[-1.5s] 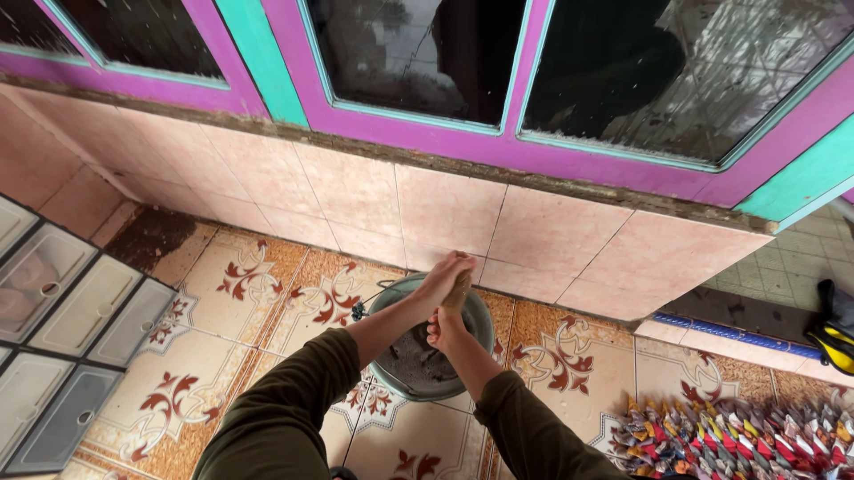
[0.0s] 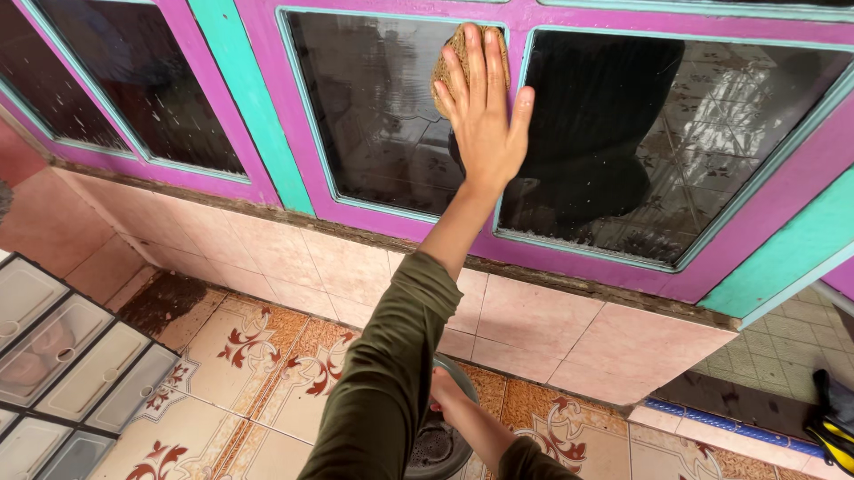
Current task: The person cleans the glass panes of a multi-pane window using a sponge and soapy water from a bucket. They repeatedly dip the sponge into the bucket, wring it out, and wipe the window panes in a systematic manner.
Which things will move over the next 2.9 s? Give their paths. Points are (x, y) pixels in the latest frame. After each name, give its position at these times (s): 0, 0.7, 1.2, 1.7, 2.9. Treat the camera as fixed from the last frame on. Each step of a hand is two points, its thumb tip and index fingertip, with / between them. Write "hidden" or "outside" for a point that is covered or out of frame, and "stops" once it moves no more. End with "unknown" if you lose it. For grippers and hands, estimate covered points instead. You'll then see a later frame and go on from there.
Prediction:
yellow-brown sponge: (467, 71) (453, 196) (343, 128) (440, 217) (409, 400)
left hand: (522, 85)/(484, 35) (496, 221)/(475, 179) (391, 128)/(340, 106) (481, 238)/(447, 200) (422, 394)/(428, 392)
right hand: (417, 371)/(422, 379) (423, 379)/(426, 382) (423, 379)/(427, 383) (425, 380)/(426, 383) (438, 393)/(433, 398)

